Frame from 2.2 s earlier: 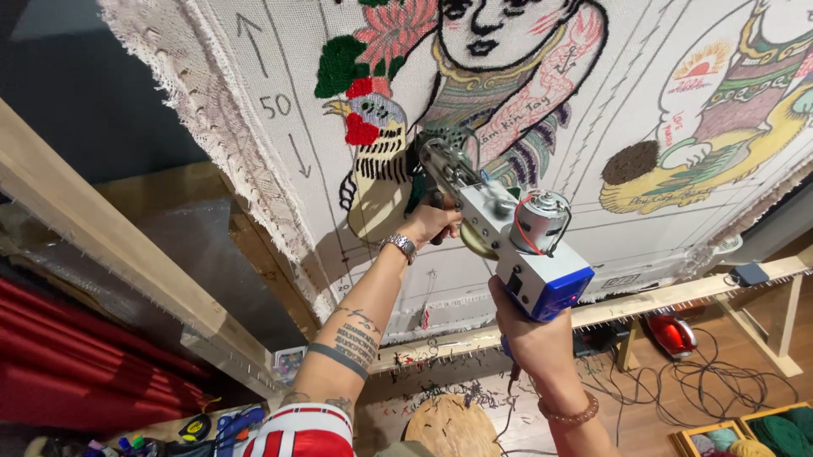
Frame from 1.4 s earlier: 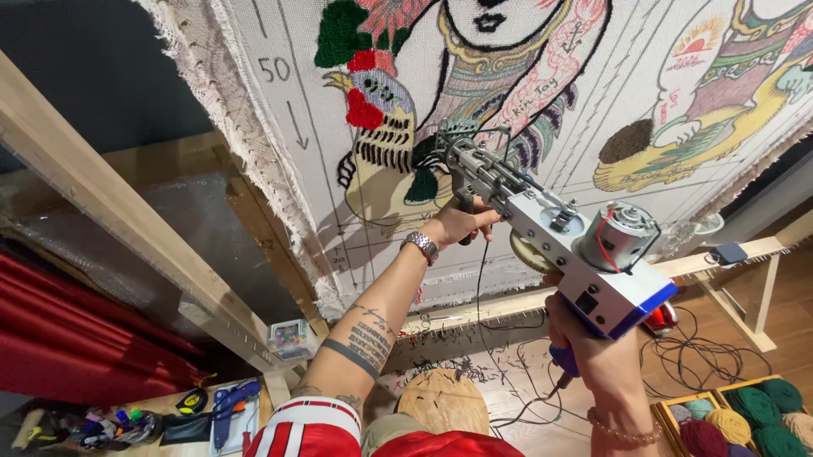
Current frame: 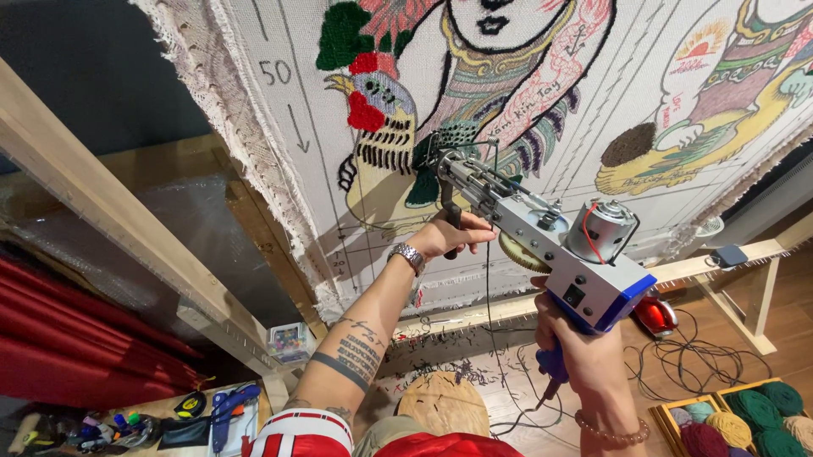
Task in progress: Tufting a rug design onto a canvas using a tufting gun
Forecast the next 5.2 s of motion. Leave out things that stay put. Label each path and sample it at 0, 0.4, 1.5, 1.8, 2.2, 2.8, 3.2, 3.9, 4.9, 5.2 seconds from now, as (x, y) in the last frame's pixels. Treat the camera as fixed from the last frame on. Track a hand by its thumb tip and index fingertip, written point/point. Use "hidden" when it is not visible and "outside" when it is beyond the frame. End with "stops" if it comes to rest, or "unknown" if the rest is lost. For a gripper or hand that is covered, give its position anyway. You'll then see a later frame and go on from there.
silver and blue tufting gun: (544, 241) (534, 229) (514, 201) (546, 223) (575, 243) (547, 237) (534, 226) (505, 202) (580, 242) (561, 235)
left hand: (495, 235)/(493, 234) (488, 227)/(485, 224) (469, 195)/(461, 210) (494, 208)/(499, 219) (515, 225)/(515, 229) (500, 230)/(500, 237) (491, 222)/(487, 225) (463, 200)/(458, 210) (515, 225)/(516, 229) (508, 229)/(505, 231)
right hand: (541, 303)/(537, 281) (528, 291)/(532, 273) (498, 259)/(500, 256) (544, 291)/(546, 280) (569, 308)/(564, 296) (546, 302)/(544, 289) (530, 286)/(525, 272) (489, 256)/(499, 266) (573, 302)/(562, 285) (558, 301)/(559, 298)

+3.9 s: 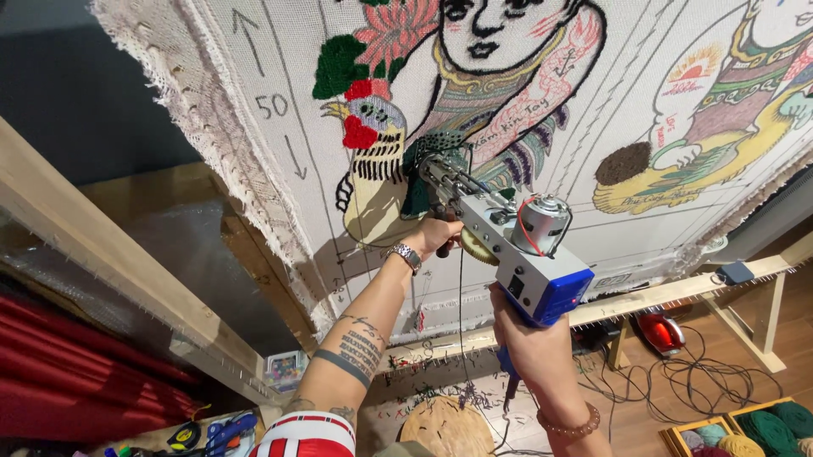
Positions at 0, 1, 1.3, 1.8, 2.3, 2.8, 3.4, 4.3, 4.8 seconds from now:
silver and blue tufting gun: (506, 236) (585, 282) (565, 274) (542, 257) (511, 241) (511, 237) (513, 231) (588, 276) (576, 284)
left hand: (462, 230)/(457, 241) (516, 262)/(518, 265) (509, 266)/(506, 266) (497, 249)/(495, 251) (463, 234)/(457, 244) (460, 227)/(461, 238) (466, 215)/(458, 231) (518, 250)/(504, 268) (514, 266)/(514, 270)
right hand: (491, 299)/(501, 308) (580, 351)/(569, 330) (565, 346)/(566, 343) (542, 325)/(535, 306) (499, 300)/(501, 296) (500, 295)/(498, 287) (499, 290)/(497, 294) (581, 352)/(587, 350) (575, 357)/(563, 337)

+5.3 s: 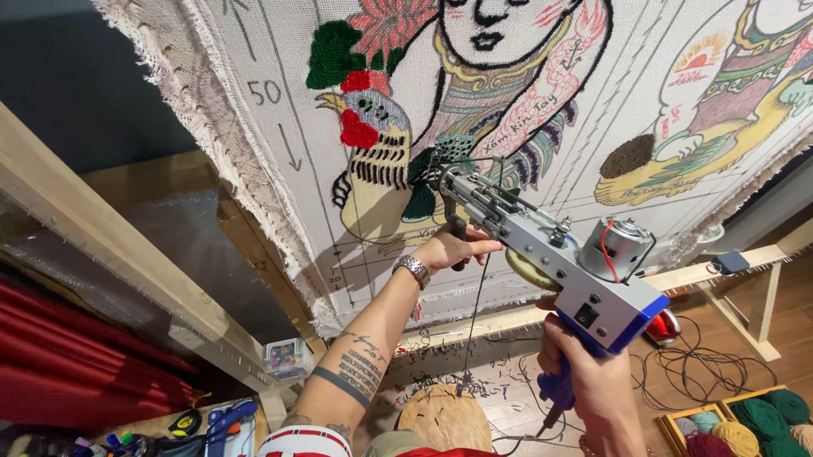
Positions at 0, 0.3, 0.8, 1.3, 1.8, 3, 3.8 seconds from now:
silver and blue tufting gun: (554, 255) (532, 240) (503, 230) (509, 226) (509, 224) (561, 241) (587, 259)
left hand: (503, 246)/(494, 254) (488, 232)/(482, 244) (448, 231)/(450, 237) (458, 218)/(455, 226) (462, 207)/(451, 223) (497, 223)/(490, 235) (519, 239)/(520, 245)
right hand: (548, 323)/(545, 315) (529, 307)/(523, 292) (493, 298)/(498, 280) (493, 275)/(491, 269) (497, 275)/(493, 259) (556, 308)/(547, 285) (579, 329)/(569, 310)

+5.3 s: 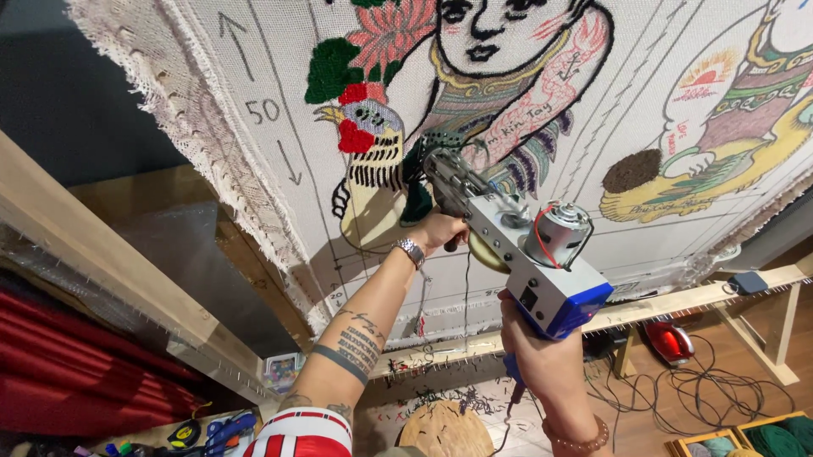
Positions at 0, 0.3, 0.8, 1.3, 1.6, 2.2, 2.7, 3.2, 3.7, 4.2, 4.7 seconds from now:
silver and blue tufting gun: (518, 241) (523, 242) (564, 271) (541, 268) (518, 246) (547, 262) (588, 290) (591, 301) (568, 288) (539, 266) (523, 247)
left hand: (472, 228)/(468, 244) (473, 225)/(470, 244) (507, 252)/(491, 261) (490, 246)/(484, 257) (472, 230)/(462, 238) (493, 238)/(488, 253) (519, 257)/(509, 261) (524, 274)/(528, 277) (512, 271)/(511, 278) (494, 251)/(490, 257) (474, 235)/(467, 246)
right hand: (506, 308)/(504, 300) (511, 311)/(510, 295) (560, 347)/(554, 324) (531, 350)/(533, 328) (505, 319)/(510, 305) (540, 346)/(538, 317) (582, 380)/(572, 357) (587, 389)/(577, 362) (562, 369)/(551, 346) (532, 340)/(529, 321) (513, 321)/(510, 305)

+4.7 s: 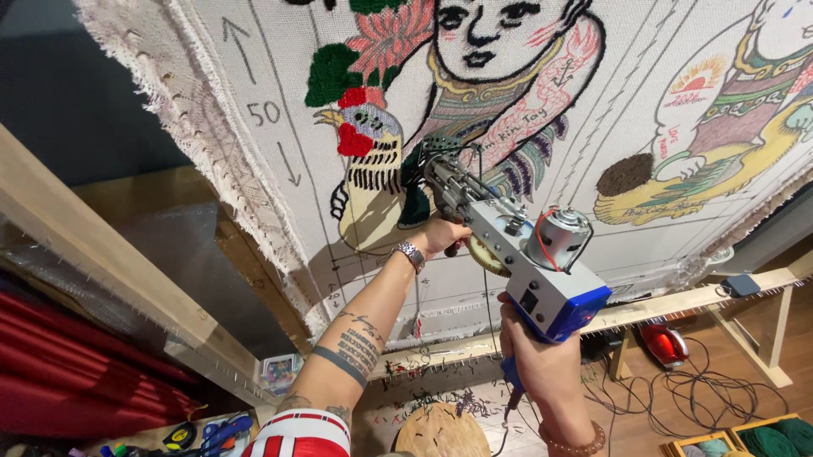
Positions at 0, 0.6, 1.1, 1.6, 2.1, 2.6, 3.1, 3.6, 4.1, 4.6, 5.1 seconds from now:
silver and blue tufting gun: (518, 245) (525, 234) (568, 268) (601, 289) (571, 288) (561, 282) (584, 289) (570, 280) (540, 263) (511, 248) (529, 253)
left hand: (470, 233)/(464, 244) (476, 216)/(469, 238) (508, 244)/(496, 263) (530, 263)/(519, 263) (514, 270)/(512, 273) (511, 266)/(489, 269) (518, 270)/(507, 275) (510, 265)/(495, 268) (494, 244)/(491, 256) (465, 232)/(458, 235) (467, 234)/(467, 244)
right hand: (507, 315)/(505, 300) (510, 300)/(505, 290) (561, 343)/(552, 323) (592, 368)/(583, 353) (571, 365)/(559, 345) (558, 352)/(547, 332) (584, 359)/(575, 349) (572, 348)/(557, 331) (538, 334)/(533, 312) (502, 311)/(504, 295) (519, 320)/(528, 297)

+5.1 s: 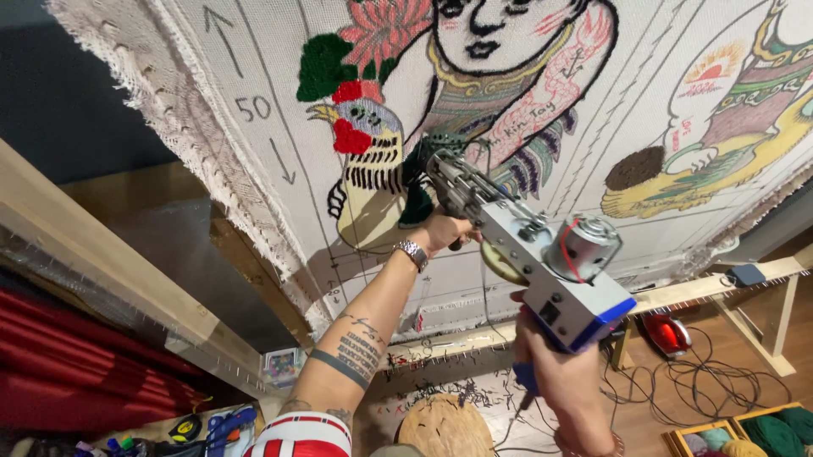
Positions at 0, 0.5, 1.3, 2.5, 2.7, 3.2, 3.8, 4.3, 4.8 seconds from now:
silver and blue tufting gun: (531, 249) (594, 286) (563, 281) (516, 244) (529, 251) (579, 280) (607, 299) (573, 284) (546, 262)
left hand: (467, 227)/(467, 238) (518, 258)/(507, 268) (509, 266)/(488, 276) (476, 222)/(469, 233) (480, 227)/(477, 244) (514, 254)/(513, 257) (531, 270)/(531, 273) (517, 272)/(517, 273) (499, 248)/(497, 255)
right hand: (520, 321)/(530, 296) (587, 365)/(575, 350) (559, 358)/(547, 339) (506, 311)/(500, 303) (517, 322)/(514, 304) (576, 368)/(568, 351) (599, 388)/(585, 364) (573, 368)/(566, 355) (542, 341)/(537, 320)

